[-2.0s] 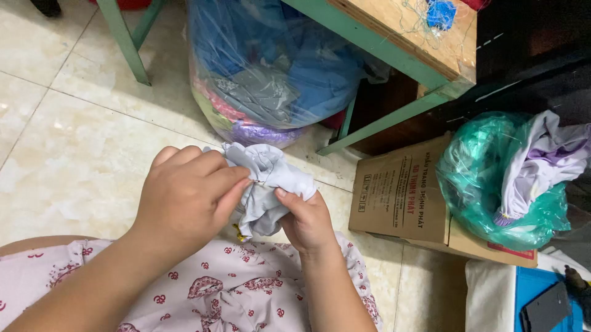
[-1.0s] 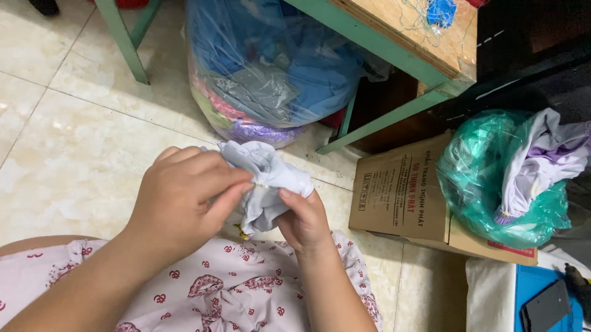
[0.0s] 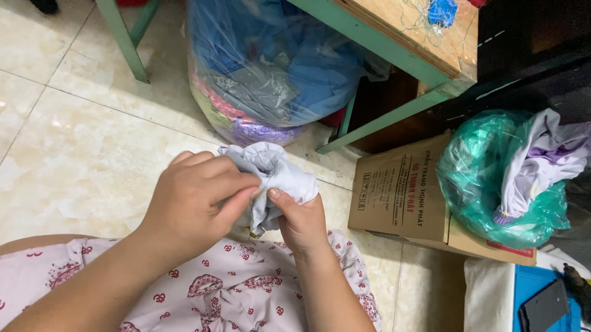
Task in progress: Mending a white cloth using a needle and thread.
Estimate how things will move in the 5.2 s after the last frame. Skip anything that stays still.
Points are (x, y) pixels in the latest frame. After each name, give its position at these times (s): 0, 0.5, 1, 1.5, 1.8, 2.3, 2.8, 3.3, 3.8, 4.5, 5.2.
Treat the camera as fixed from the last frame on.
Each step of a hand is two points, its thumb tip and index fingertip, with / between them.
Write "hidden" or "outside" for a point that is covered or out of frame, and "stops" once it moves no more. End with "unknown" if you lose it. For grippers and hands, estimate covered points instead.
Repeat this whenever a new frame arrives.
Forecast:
left hand: (253, 187)/(258, 187) (248, 181)/(252, 176) (251, 180)/(253, 174) (250, 181)/(252, 175) (252, 183)/(254, 179) (251, 179)/(255, 176) (253, 180)/(255, 176) (258, 196)/(263, 188) (251, 178)/(252, 173) (270, 228)/(277, 225) (250, 177)/(252, 171)
right hand: (270, 191)/(271, 183) (277, 184)/(277, 168) (280, 187)/(276, 166) (278, 187)/(275, 174) (279, 186)/(277, 171) (283, 184)/(279, 175) (280, 186)/(276, 168) (276, 183)/(277, 172) (279, 185)/(278, 167) (275, 184)/(274, 169) (281, 186)/(278, 165)

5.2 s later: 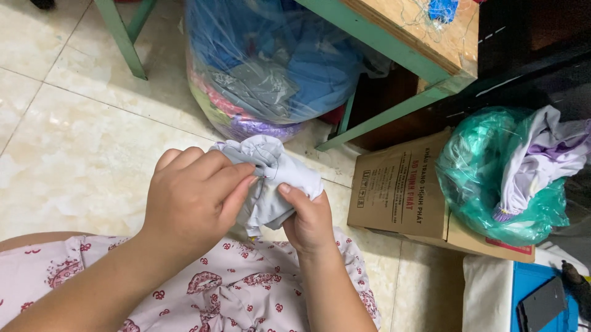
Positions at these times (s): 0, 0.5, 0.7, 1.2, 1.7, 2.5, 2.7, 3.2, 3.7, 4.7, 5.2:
left hand: (249, 177)/(252, 171) (253, 176)/(252, 171) (251, 178)/(253, 175) (251, 177)/(252, 171) (266, 199)/(272, 193) (258, 184)/(259, 178) (270, 211)/(274, 205) (250, 173)/(251, 171) (251, 176)/(251, 173) (250, 175)/(252, 172) (259, 187)/(258, 186)
right hand: (280, 186)/(277, 165) (281, 187)/(278, 165) (279, 189)/(276, 166) (277, 188)/(276, 171) (272, 186)/(272, 168) (269, 190)/(270, 172) (271, 192)/(275, 185) (276, 191)/(275, 166) stops

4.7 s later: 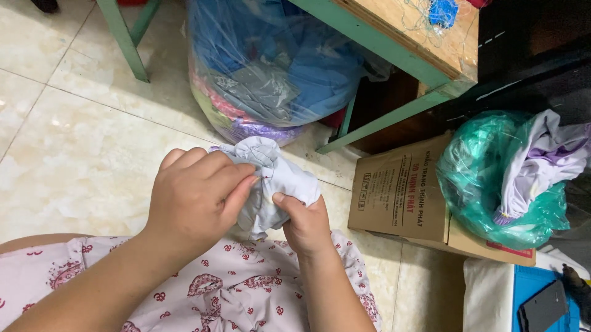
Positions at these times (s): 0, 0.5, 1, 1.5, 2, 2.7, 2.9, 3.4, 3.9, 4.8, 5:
left hand: (252, 177)/(253, 173) (260, 188)/(259, 187) (250, 176)/(252, 172) (248, 175)/(250, 170) (253, 181)/(256, 179) (246, 178)/(250, 173) (251, 182)/(254, 179) (248, 176)/(249, 171) (267, 212)/(274, 207) (257, 188)/(256, 184) (236, 187)/(249, 177)
right hand: (275, 195)/(278, 170) (273, 195)/(275, 169) (274, 196)/(278, 169) (274, 197)/(276, 172) (273, 199)/(273, 172) (275, 199)/(278, 171) (274, 199)/(277, 172) (275, 201)/(279, 174) (272, 201)/(269, 174) (271, 203)/(270, 185) (271, 207)/(268, 187)

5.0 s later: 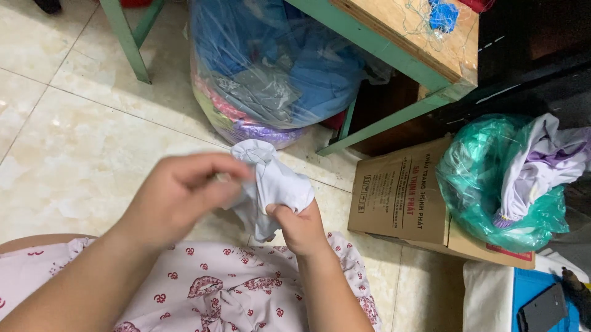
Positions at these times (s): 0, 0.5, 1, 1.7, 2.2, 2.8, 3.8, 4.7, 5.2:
white cloth garment: (267, 187) (257, 200) (255, 208) (247, 188) (275, 193) stops
needle tool with a white handle: hidden (215, 172) (232, 173) (200, 149) (255, 193) (253, 190) (252, 184) (252, 181) (255, 187)
left hand: (236, 187)/(249, 177) (251, 183)/(257, 183) (253, 186)/(255, 185) (220, 142)/(216, 127) (248, 197)/(248, 192) (247, 191)/(244, 191) (246, 184)/(245, 185) (246, 183)/(245, 181) (248, 189)/(249, 187)
right hand: (271, 207)/(268, 187) (262, 224)/(259, 197) (275, 231)/(269, 199) (265, 194)/(264, 176) (277, 190)/(281, 169) (277, 189)/(285, 172) (274, 188)/(280, 168) stops

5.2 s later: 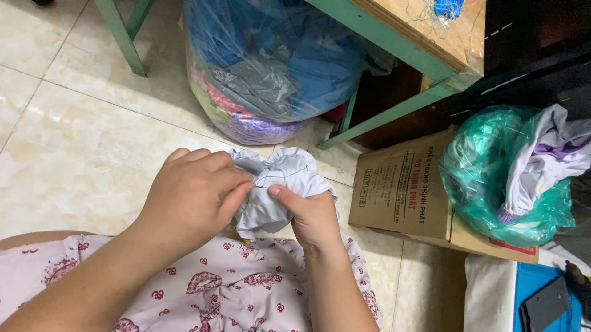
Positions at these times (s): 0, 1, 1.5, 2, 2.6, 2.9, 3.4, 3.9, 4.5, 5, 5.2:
white cloth garment: (273, 187) (274, 189) (274, 183) (274, 186) (275, 183) (273, 187) (271, 187) (271, 188) (271, 187) (273, 184) (264, 179)
left hand: (248, 187)/(249, 185) (246, 181)/(247, 179) (262, 224)/(266, 231) (247, 180)/(246, 179) (264, 210)/(264, 216) (247, 180)/(250, 176) (250, 180)/(252, 178) (247, 179)/(251, 174) (248, 177)/(252, 174) (265, 203)/(268, 204) (270, 249)/(275, 252)

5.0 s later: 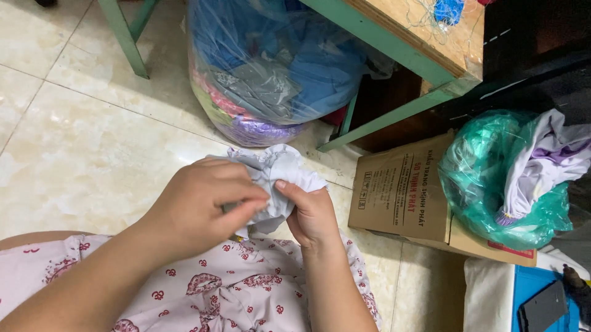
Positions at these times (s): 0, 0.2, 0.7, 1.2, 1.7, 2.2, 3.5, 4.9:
white cloth garment: (272, 183) (264, 178) (270, 184) (270, 185) (271, 185) (270, 183) (261, 178) (270, 182)
left hand: (265, 202)/(267, 202) (270, 248)/(274, 251) (247, 176)/(253, 171) (253, 181)/(257, 180) (246, 177)/(252, 174) (250, 176)/(255, 172) (267, 245)/(270, 252) (244, 175)/(249, 172)

